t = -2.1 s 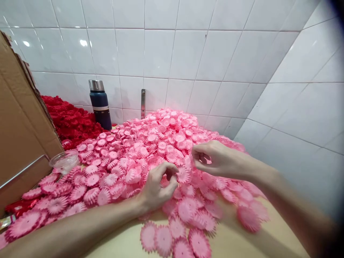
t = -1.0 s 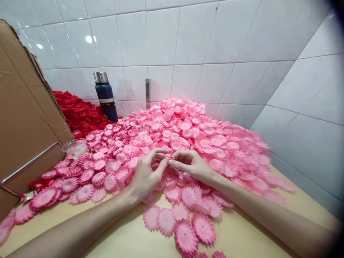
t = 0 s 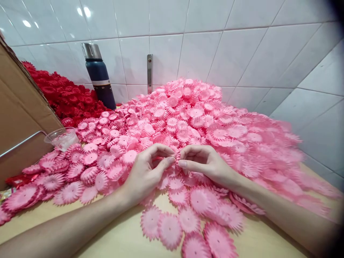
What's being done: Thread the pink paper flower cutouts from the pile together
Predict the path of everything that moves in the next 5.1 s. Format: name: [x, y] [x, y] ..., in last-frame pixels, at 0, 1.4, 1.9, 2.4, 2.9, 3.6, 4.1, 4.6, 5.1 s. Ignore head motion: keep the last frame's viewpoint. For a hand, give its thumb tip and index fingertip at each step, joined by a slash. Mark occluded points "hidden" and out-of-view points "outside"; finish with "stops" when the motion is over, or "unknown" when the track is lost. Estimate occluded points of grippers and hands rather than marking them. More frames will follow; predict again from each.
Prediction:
small stack of light pink flower cutouts: [177, 157] [179, 158] [179, 158] [178, 158] [180, 160] [179, 160] [177, 154] [185, 156] [177, 157]
left hand: [176, 158]/[175, 157] [177, 161]/[177, 156] [178, 161]/[178, 156] [179, 163]/[178, 157] [180, 164]/[179, 158] [181, 165]/[179, 157] [165, 152]/[166, 152] [151, 143]/[157, 143] [175, 161]/[176, 154]
right hand: [178, 170]/[179, 163] [182, 162]/[181, 158] [181, 165]/[181, 157] [181, 166]/[180, 159] [182, 163]/[183, 159] [181, 165]/[182, 160] [189, 158]/[190, 153] [191, 155]/[190, 153] [179, 169]/[182, 163]

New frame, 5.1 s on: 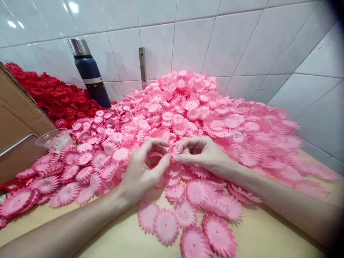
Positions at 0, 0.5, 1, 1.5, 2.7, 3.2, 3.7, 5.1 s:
small stack of light pink flower cutouts: [173, 151] [187, 150] [173, 152] [179, 151] [175, 154] [175, 153] [176, 153] [188, 148]
left hand: [171, 155]/[171, 148] [153, 142]/[151, 136] [172, 154]/[168, 146] [164, 149]/[158, 148] [175, 158]/[172, 151] [174, 157]/[173, 151] [174, 157]/[174, 152] [150, 143]/[159, 143]
right hand: [175, 163]/[178, 158] [184, 154]/[202, 155] [176, 157]/[174, 156] [183, 154]/[186, 158] [177, 160]/[177, 160] [177, 161]/[177, 160] [177, 161]/[179, 161] [195, 147]/[197, 150]

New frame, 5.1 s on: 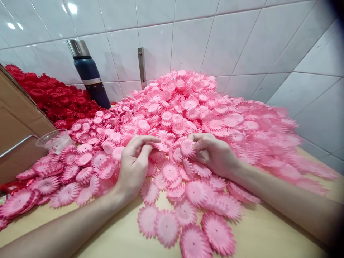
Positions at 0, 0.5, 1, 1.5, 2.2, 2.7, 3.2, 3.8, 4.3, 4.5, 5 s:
small stack of light pink flower cutouts: [187, 148] [185, 149] [183, 149] [181, 149] [176, 154] [176, 154] [175, 153] [179, 151] [174, 153] stops
left hand: [149, 143]/[157, 143] [170, 152]/[160, 141] [170, 150]/[170, 151] [167, 151]/[168, 145] [175, 158]/[179, 157] [176, 158]/[180, 159] [172, 155]/[176, 157] [157, 142]/[158, 148] [172, 153]/[175, 155] stops
right hand: [193, 147]/[196, 150] [191, 149]/[194, 149] [190, 150]/[193, 151] [188, 151]/[191, 153] [177, 157]/[177, 162] [176, 162]/[178, 161] [178, 158]/[181, 161] [188, 145]/[197, 156] [176, 160]/[174, 156] [176, 160]/[176, 158] [179, 154]/[180, 158]

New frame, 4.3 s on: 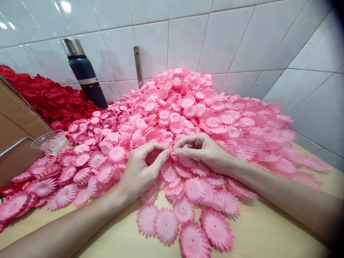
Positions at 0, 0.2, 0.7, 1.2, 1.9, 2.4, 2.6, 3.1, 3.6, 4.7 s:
small stack of light pink flower cutouts: [172, 151] [173, 151] [174, 152] [175, 152] [184, 149] [174, 151] [174, 153] [175, 155] [179, 149] hidden
left hand: [170, 152]/[173, 154] [172, 154]/[173, 156] [171, 153]/[173, 156] [174, 156]/[176, 158] [145, 138]/[147, 143] [171, 152]/[173, 155] [172, 153]/[175, 158] [174, 156]/[176, 158] [142, 136]/[146, 140] [178, 165]/[182, 161]
right hand: [174, 158]/[173, 155] [175, 158]/[174, 157] [178, 152]/[179, 156] [176, 156]/[177, 158] [189, 151]/[193, 153] [178, 152]/[176, 153] [177, 157]/[176, 157] [176, 160]/[179, 160] [186, 153]/[188, 154] [210, 203]/[205, 196]

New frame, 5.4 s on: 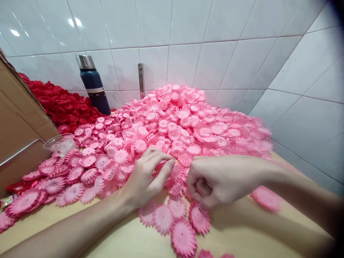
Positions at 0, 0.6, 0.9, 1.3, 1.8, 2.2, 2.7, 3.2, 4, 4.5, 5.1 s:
thick stack of deeper pink flower cutouts: [199, 217] [200, 215] [185, 167] [176, 155] [170, 155] [168, 149] [167, 151] [167, 152] [166, 154] [169, 150] [169, 154]
left hand: [173, 164]/[177, 166] [174, 165]/[177, 165] [177, 172]/[182, 168] [181, 171]/[181, 178] [173, 167]/[175, 148] [171, 162]/[166, 141] [170, 158]/[171, 154] [171, 156]/[167, 165] [171, 155]/[170, 162] [173, 159]/[169, 142] [176, 166]/[175, 157]
right hand: [210, 205]/[211, 207] [204, 205]/[204, 211] [187, 167]/[187, 166] [179, 152]/[178, 152] [175, 157]/[173, 155] [174, 145]/[174, 144] [170, 152]/[171, 153] [171, 153]/[173, 154] [172, 154]/[172, 155] [173, 151]/[173, 154] [174, 151]/[174, 153]

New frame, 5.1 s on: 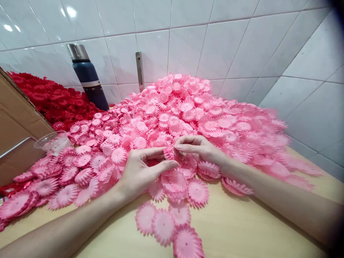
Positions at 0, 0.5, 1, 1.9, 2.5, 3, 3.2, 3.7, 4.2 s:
thick stack of deeper pink flower cutouts: [169, 153] [172, 155] [172, 153] [173, 155] [171, 149] [172, 154] [173, 154] [171, 151] [175, 159]
left hand: [178, 166]/[176, 154] [178, 170]/[176, 155] [180, 165]/[174, 164] [179, 165]/[179, 150] [175, 158]/[166, 156] [177, 162]/[177, 154] [178, 163]/[176, 157] [171, 154]/[164, 154] [178, 168]/[175, 162]
right hand: [176, 148]/[175, 150] [177, 158]/[177, 152] [176, 156]/[178, 151] [176, 155]/[180, 149] [176, 154]/[185, 150] [176, 153]/[182, 149] [176, 155]/[182, 149] [176, 155]/[184, 149] [174, 161]/[175, 158]

